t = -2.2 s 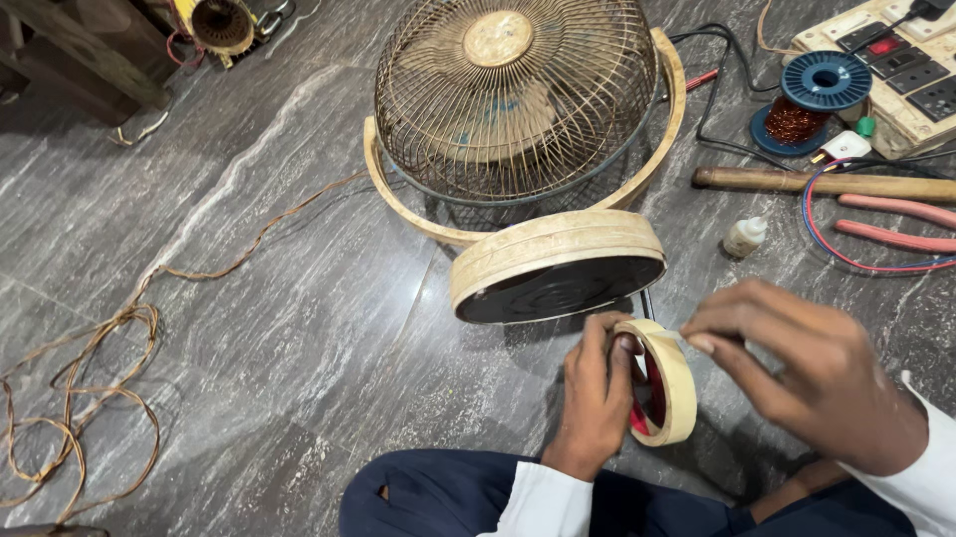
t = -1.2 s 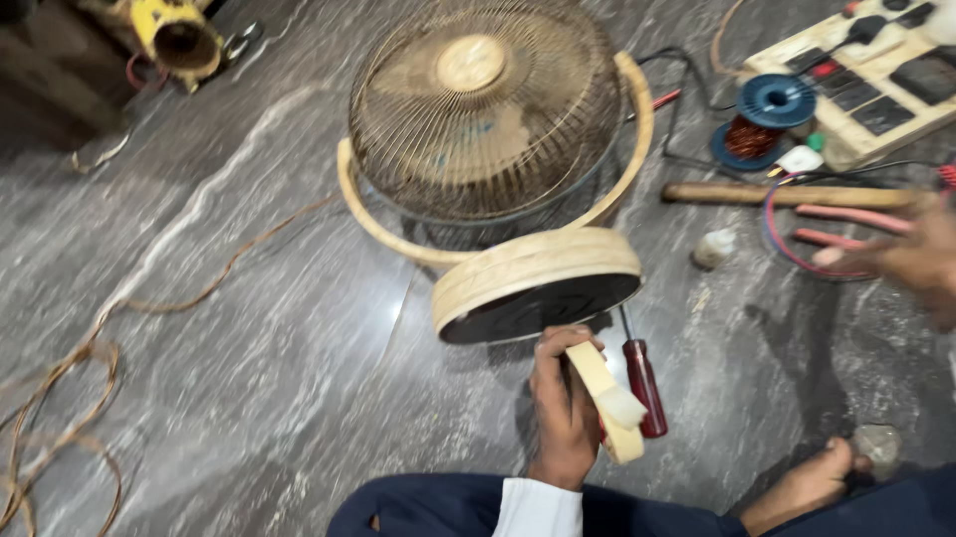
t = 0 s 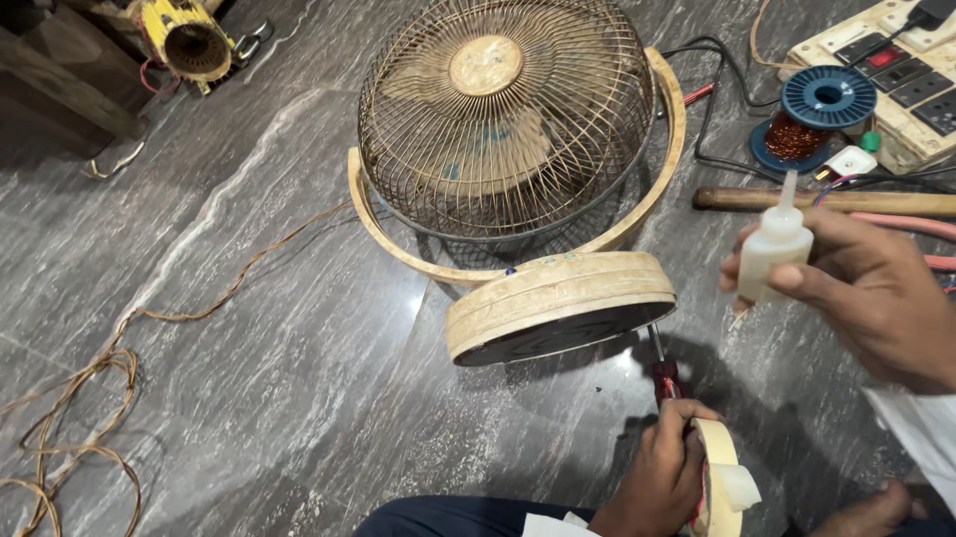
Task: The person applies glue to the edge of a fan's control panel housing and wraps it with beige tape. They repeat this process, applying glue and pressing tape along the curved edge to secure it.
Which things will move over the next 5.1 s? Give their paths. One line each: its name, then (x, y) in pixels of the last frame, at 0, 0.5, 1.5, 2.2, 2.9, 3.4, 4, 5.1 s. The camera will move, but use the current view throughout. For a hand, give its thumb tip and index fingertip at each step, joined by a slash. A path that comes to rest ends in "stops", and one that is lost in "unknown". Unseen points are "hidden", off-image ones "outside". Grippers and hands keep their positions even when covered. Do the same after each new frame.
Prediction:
beige masking tape roll: (715, 480) (743, 486) (756, 484) (754, 488) (751, 491) stops
small white glue bottle: (774, 254) (725, 281) (724, 293) (722, 298) (731, 304) (731, 300) (721, 278) (725, 271)
left hand: (702, 434)/(707, 417) (718, 448)/(721, 430) (724, 463)/(731, 445) stops
right hand: (775, 272)/(746, 242) (724, 308)/(709, 266) (703, 320)/(691, 275) (699, 320)/(689, 286) (708, 332)/(692, 301) (713, 332)/(703, 293) (701, 312)/(698, 278) (703, 291)/(701, 279)

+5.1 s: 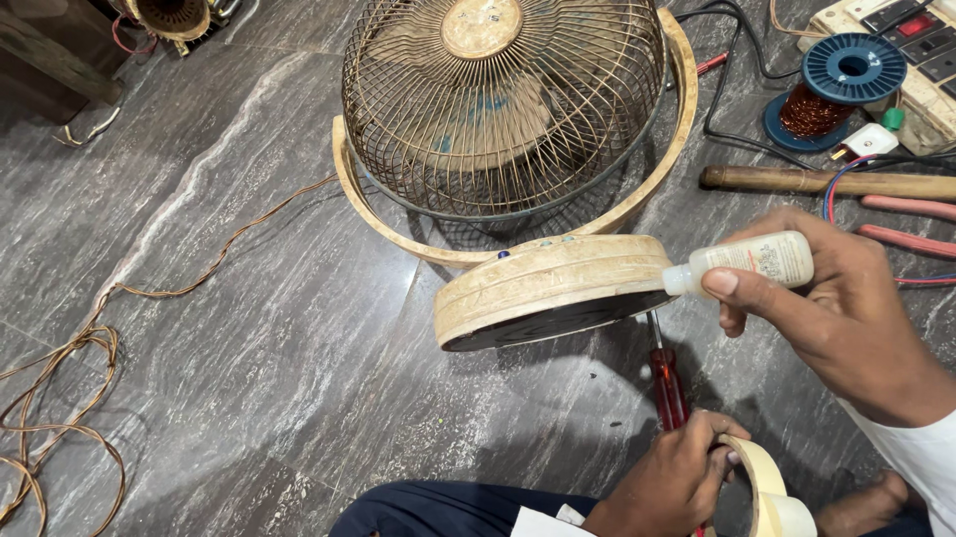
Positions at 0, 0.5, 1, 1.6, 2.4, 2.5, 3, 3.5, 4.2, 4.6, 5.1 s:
beige masking tape roll: (751, 489) (755, 492) (761, 481) (756, 475) (746, 507) (729, 501) (711, 512) (696, 523) (679, 501) (678, 510) (679, 494)
small white glue bottle: (744, 264) (730, 248) (727, 242) (730, 244) (812, 258) (801, 294) (759, 291) (741, 298) (745, 323) stops
left hand: (727, 454)/(727, 436) (732, 457)/(731, 438) (731, 455)/(731, 439) (728, 457)/(727, 437) (719, 450)/(732, 434) (707, 434)/(716, 424) (689, 442)/(699, 432) (676, 454)/(683, 443) (648, 433)/(656, 420) (651, 432)/(657, 417) (653, 424)/(669, 427)
right hand: (713, 280)/(710, 266) (705, 263)/(703, 249) (703, 258)/(703, 247) (706, 258)/(706, 247) (813, 273)/(813, 238) (803, 295)/(801, 267) (742, 301)/(787, 274) (720, 313)/(790, 269) (718, 528)/(719, 460) (750, 507)/(694, 445) (758, 488)/(721, 444)

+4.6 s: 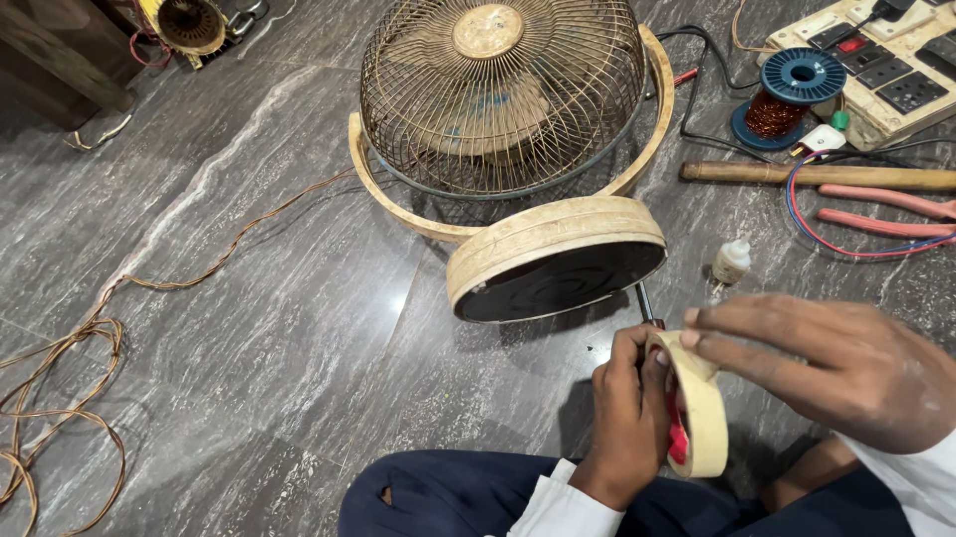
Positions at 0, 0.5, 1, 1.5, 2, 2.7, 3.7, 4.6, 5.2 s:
beige masking tape roll: (689, 403) (689, 389) (659, 364) (661, 370) (656, 360) (655, 356) (646, 355) (646, 363) (655, 364)
left hand: (660, 346)/(664, 338) (662, 340)/(674, 346) (632, 354)/(634, 373) (634, 380)/(631, 372) (630, 360)/(636, 371) (631, 360)/(641, 362) (633, 352)/(643, 339) stops
right hand: (749, 386)/(700, 330) (755, 367)/(722, 331) (647, 208)/(641, 206) (609, 203)/(600, 198) (613, 216)/(613, 201) (625, 240)/(602, 214) (599, 244)/(631, 196) (616, 248)/(626, 248) (621, 225)/(611, 197)

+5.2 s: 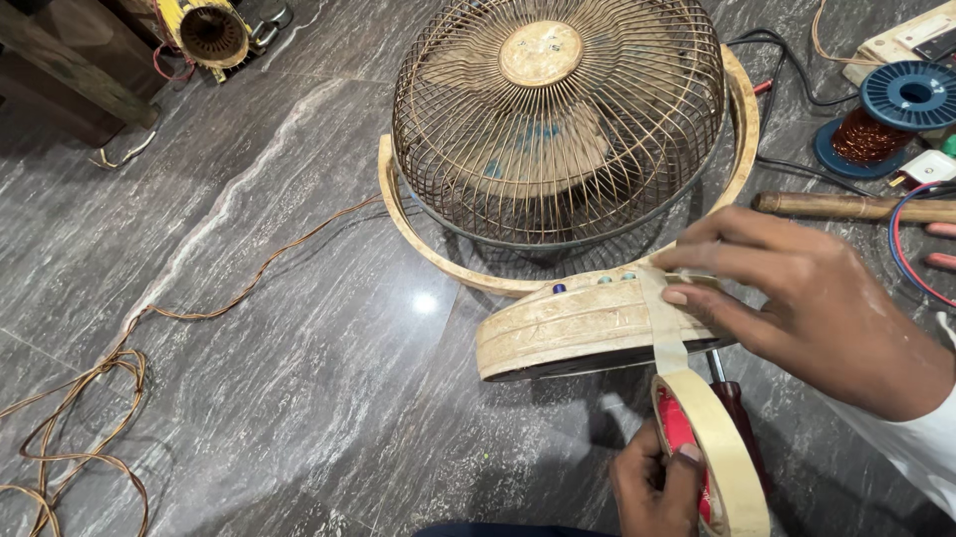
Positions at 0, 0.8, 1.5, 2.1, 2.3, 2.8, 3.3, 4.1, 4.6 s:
beige masking tape roll: (710, 455) (705, 454) (705, 453) (693, 441) (690, 442) (619, 447) (654, 444) (674, 443) (673, 442)
small white glue bottle: hidden hidden hidden hidden hidden (755, 311) (810, 320) (806, 204) (768, 250)
left hand: (690, 442)/(702, 425) (687, 440)/(700, 429) (689, 441)/(701, 426) (683, 436)/(696, 428) (679, 436)/(690, 432) (666, 434)/(669, 434) (649, 429)/(658, 427) (657, 432)/(662, 423) (653, 434)/(655, 436)
right hand: (680, 300)/(667, 262) (693, 335)/(685, 311) (686, 332)/(678, 307) (684, 354)/(668, 316) (688, 351)/(667, 312) (899, 283)/(927, 231) (801, 358)/(805, 309) (825, 206)/(768, 199) (771, 258)/(745, 244)

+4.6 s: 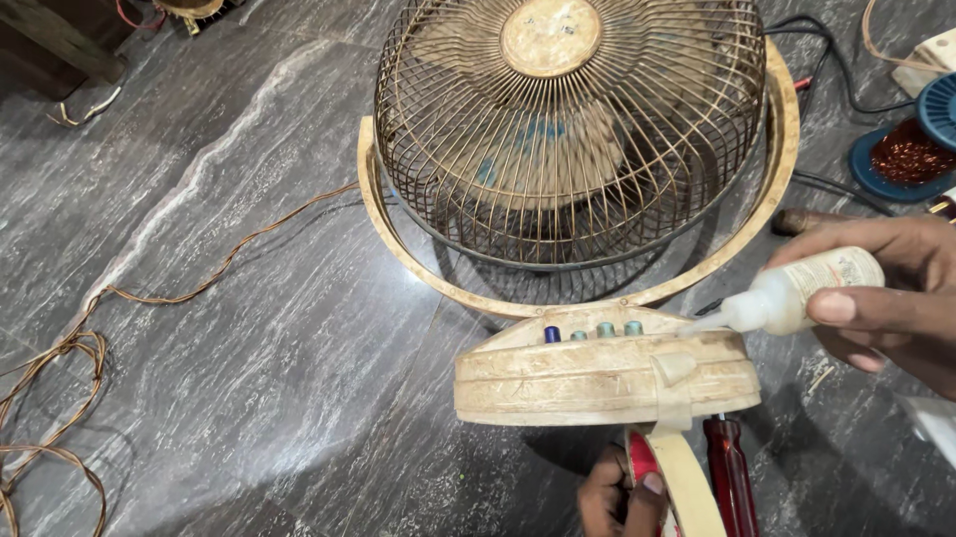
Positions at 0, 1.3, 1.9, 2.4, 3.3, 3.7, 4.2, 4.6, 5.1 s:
beige masking tape roll: (672, 486) (675, 493) (675, 489) (670, 493) (669, 497) (667, 488) (668, 487) (687, 508) (691, 516)
small white glue bottle: (807, 291) (816, 295) (829, 298) (833, 291) outside (897, 348) (882, 401) stops
left hand: (651, 475)/(653, 477) (654, 475)/(658, 478) (650, 475)/(658, 469) (650, 476)/(658, 473) (650, 468)/(661, 462) (650, 463)/(662, 463) (647, 472)/(657, 458) (664, 477)/(665, 458) (668, 479)/(670, 466)
right hand: (811, 305)/(780, 281) (804, 316)/(785, 291) (800, 311)/(784, 287) (791, 314)/(774, 295) (882, 285)/(877, 239) (804, 309)/(838, 286) (840, 341)/(935, 296) outside/(797, 435) outside/(699, 407)

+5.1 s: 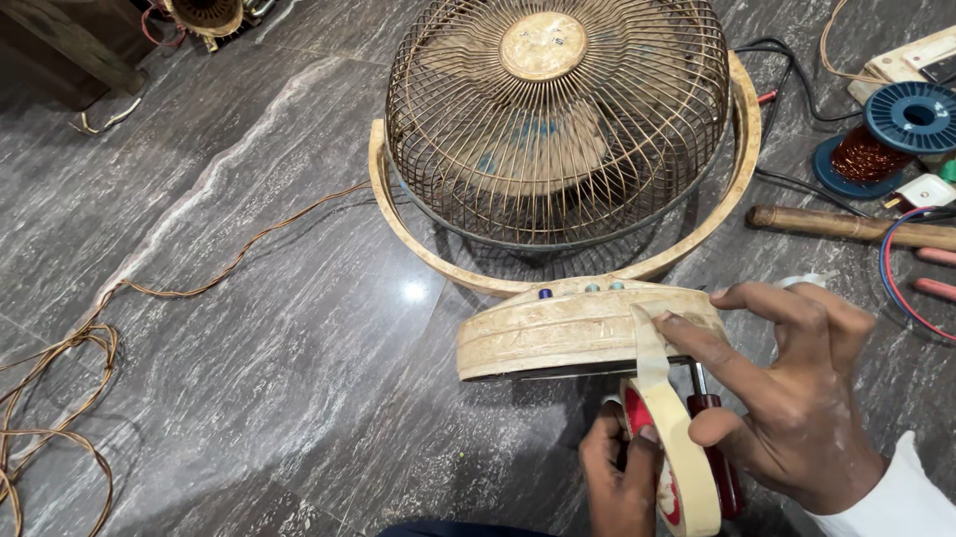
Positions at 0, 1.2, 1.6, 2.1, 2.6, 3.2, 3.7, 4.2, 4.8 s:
right hand: (685, 436)/(669, 326) (670, 401)/(651, 290) (656, 382)/(646, 287) (655, 371)/(646, 289) (648, 371)/(646, 286) (651, 368)/(646, 283) (691, 305)/(644, 297) (654, 207)/(642, 261) (700, 272)/(663, 288)

